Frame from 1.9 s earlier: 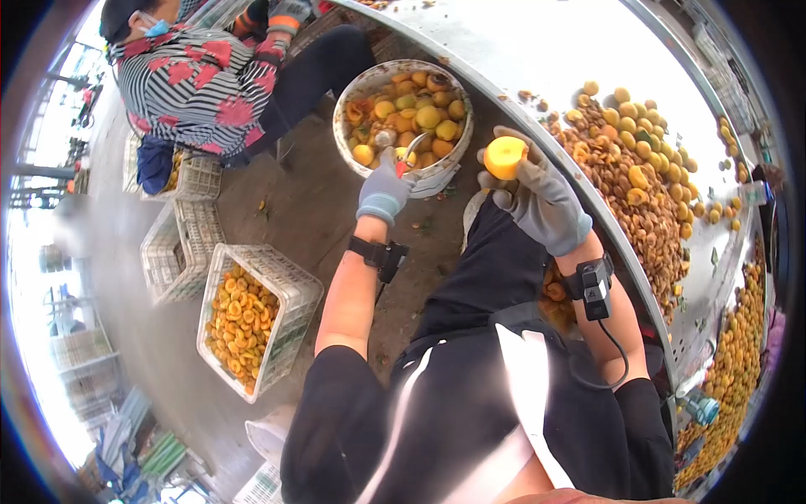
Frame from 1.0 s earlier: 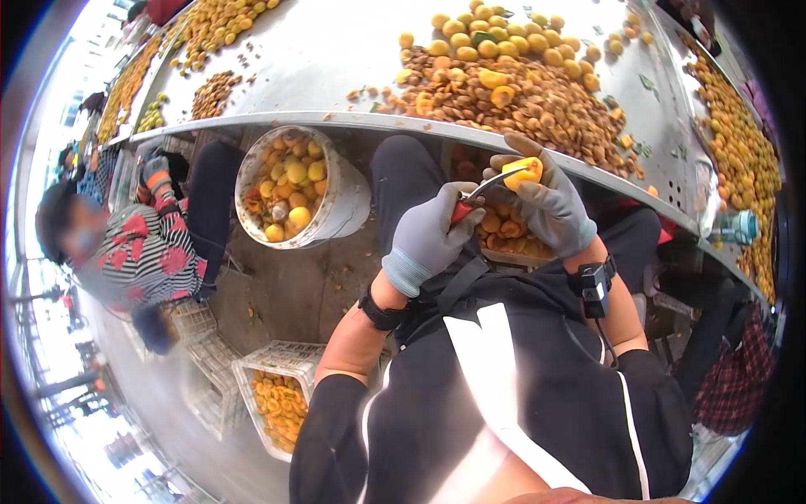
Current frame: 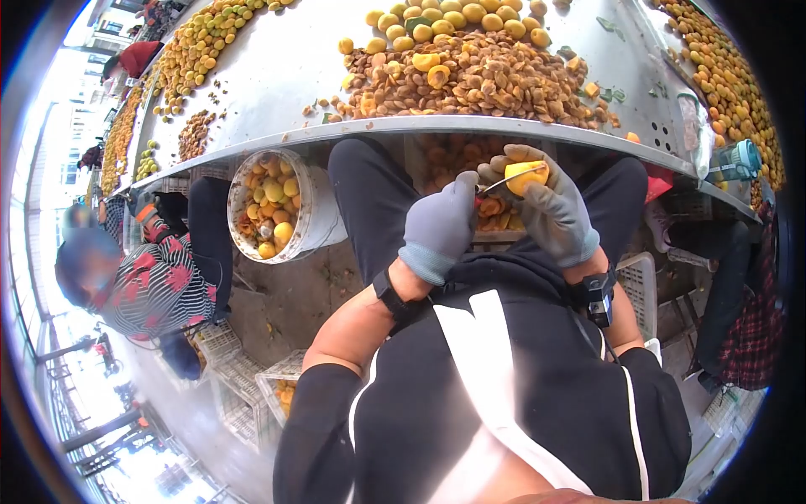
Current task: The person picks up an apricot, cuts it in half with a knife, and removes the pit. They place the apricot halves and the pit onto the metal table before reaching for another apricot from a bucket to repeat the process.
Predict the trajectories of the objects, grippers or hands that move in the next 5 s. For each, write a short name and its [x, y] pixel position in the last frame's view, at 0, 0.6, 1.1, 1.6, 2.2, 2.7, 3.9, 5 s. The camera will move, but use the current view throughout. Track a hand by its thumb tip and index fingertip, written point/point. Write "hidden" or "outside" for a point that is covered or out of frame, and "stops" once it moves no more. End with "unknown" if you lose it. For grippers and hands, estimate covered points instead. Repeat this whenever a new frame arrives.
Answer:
red-handled curved knife: [485, 192] [493, 179] [497, 173] [496, 167] [498, 152] [495, 155] [470, 118] [461, 92]
orange-yellow apricot: [526, 178] [528, 163] [533, 155] [527, 158] [513, 147] [506, 148] [547, 125] [523, 160]
left hand: [471, 203]/[474, 179] [487, 200]/[483, 178] [487, 193]/[483, 179] [480, 188]/[477, 179] [479, 181]/[474, 166] [478, 178]/[475, 169] [468, 134]/[456, 129] [534, 186]/[519, 133]
right hand: [535, 181]/[512, 151] [528, 172]/[519, 149] [550, 160]/[530, 142] [546, 157]/[527, 145] [537, 143]/[500, 133] [519, 148]/[500, 139] [565, 114]/[543, 117] [529, 131]/[514, 130]

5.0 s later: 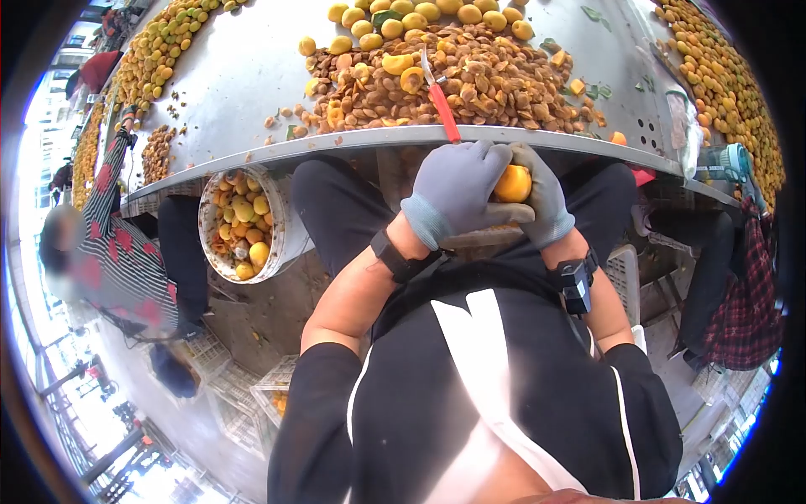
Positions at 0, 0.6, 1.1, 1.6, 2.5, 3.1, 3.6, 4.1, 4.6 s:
orange-yellow apricot: [510, 184] [517, 215] [532, 218] [539, 205] [546, 207] [431, 186] [435, 179] [486, 172] [552, 79]
left hand: [523, 215]/[507, 156] [533, 250]/[506, 197] [556, 245]/[518, 207] [562, 226]/[532, 207] [530, 178]/[553, 189] [419, 159]/[447, 211] [421, 152]/[448, 201] [448, 158]/[485, 173] [467, 132]/[421, 131]
right hand: [516, 148]/[500, 148] [519, 163]/[490, 168] [548, 179]/[537, 181] [576, 183]/[553, 192] [578, 190]/[567, 196] [578, 156]/[550, 152] [545, 204]/[529, 190] [478, 196]/[473, 171] [562, 81]/[550, 77]

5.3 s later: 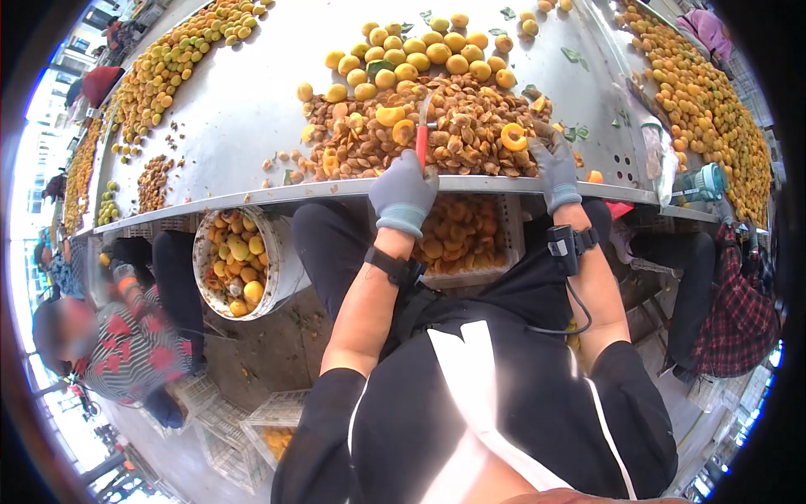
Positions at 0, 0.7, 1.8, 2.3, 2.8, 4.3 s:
red-handled curved knife: [422, 135] [392, 136] [441, 154] [479, 203] [466, 206] [492, 281]
yellow apricot: hidden hidden [465, 156] [495, 212] [508, 220] [544, 267]
left hand: [433, 171]/[412, 166] [394, 170]/[380, 168] [439, 196]/[421, 189] [479, 233]/[473, 226] [482, 235]/[477, 214] [501, 306]/[489, 282]
right hand: [531, 138]/[535, 126] [482, 56]/[479, 51] [449, 142]/[441, 134] [492, 188]/[478, 180] [501, 226]/[494, 197] [530, 289]/[536, 245]

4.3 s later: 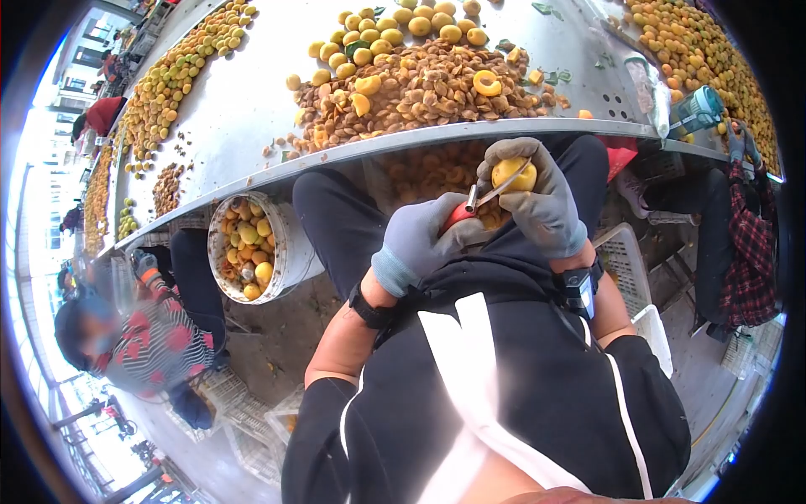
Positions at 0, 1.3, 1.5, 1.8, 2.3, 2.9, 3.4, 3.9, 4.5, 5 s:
red-handled curved knife: [470, 207] [482, 190] [479, 193] [478, 190] [474, 185] [472, 188] [468, 186] [446, 189] [454, 190] [472, 206]
yellow apricot: [514, 175] [521, 163] [515, 171] [509, 166] [503, 162] [493, 163] [494, 161] [523, 167] [515, 176] [524, 190]
left hand: [483, 231]/[468, 210] [493, 211]/[472, 202] [486, 213]/[467, 206] [488, 209]/[466, 202] [477, 210]/[464, 199] [473, 207]/[459, 196] [467, 211]/[457, 202] [463, 210]/[465, 200] [470, 213]/[463, 201] [481, 223]/[471, 207]
right hand: [503, 201]/[500, 154] [510, 180]/[511, 127] [503, 179]/[501, 151] [524, 168]/[499, 138] [494, 179]/[488, 145] [510, 174]/[485, 137] [503, 162]/[490, 141] [513, 173]/[506, 140] [493, 193]/[499, 157] [510, 209]/[511, 160]

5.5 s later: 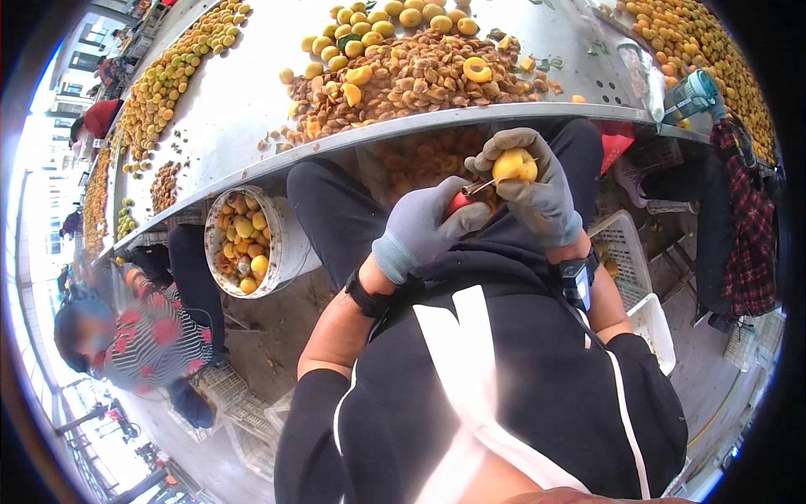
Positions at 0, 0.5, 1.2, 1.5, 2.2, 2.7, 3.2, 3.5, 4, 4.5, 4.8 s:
red-handled curved knife: [467, 194] [468, 192] [466, 176] [467, 171] [463, 165] [447, 147] [441, 151] [443, 147] [371, 88] stops
yellow apricot: [514, 168] [506, 168] [493, 156] [486, 154] [476, 142] [463, 130] [465, 125] [462, 124] [470, 128] [450, 133] [459, 153]
left hand: [487, 214]/[463, 205] [478, 210]/[457, 194] [475, 191]/[455, 168] [464, 189]/[449, 165] [463, 182]/[455, 165] [452, 171]/[440, 157] [437, 169]/[431, 154] [437, 161]/[429, 146] [382, 94]/[354, 69] [453, 143]/[424, 90] [473, 176]/[446, 134]
right hand: [500, 189]/[498, 139] [493, 184]/[494, 137] [491, 153]/[474, 131] [496, 138]/[476, 129] [481, 127]/[455, 126] [448, 132]/[446, 117] [469, 114]/[452, 101] [484, 108]/[450, 114] [487, 110]/[461, 119] [459, 114]/[443, 121] [453, 123]/[437, 133]

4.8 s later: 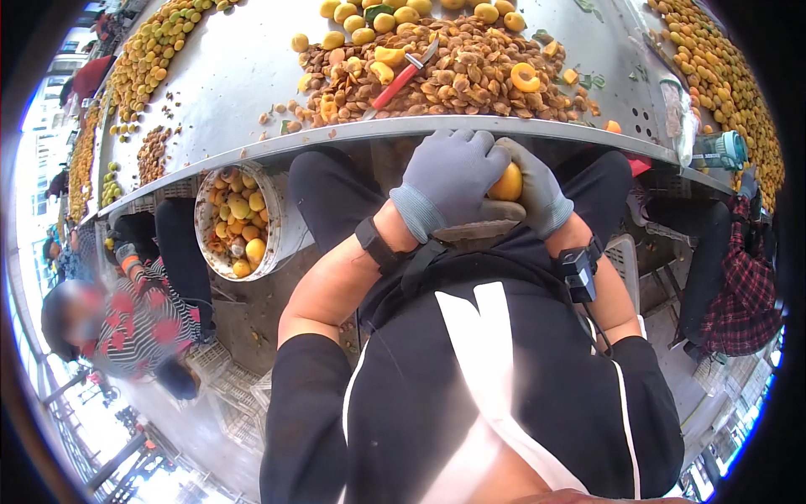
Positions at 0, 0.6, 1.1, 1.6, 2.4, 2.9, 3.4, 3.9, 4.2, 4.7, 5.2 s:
yellow apricot: [505, 181] [521, 223] [528, 225] [545, 233] [534, 232] [552, 246] [549, 232] [547, 245] [553, 250] [530, 211] [516, 189]
left hand: [517, 211]/[495, 158] [533, 260]/[507, 199] [546, 247]/[508, 209] [564, 255]/[526, 213] [546, 267]/[522, 211] [564, 275]/[533, 218] [553, 228]/[523, 221] [559, 273]/[539, 223] [573, 271]/[552, 222] [582, 253]/[555, 224] [439, 165]/[448, 172]
right hand: [502, 144]/[483, 152] [514, 175]/[482, 169] [540, 173]/[522, 174] [560, 179]/[539, 175] [541, 170]/[519, 164] [567, 195]/[537, 187] [575, 185]/[558, 199] [558, 186]/[528, 173] [541, 218]/[534, 186] [593, 212]/[571, 207] [529, 165]/[511, 173]

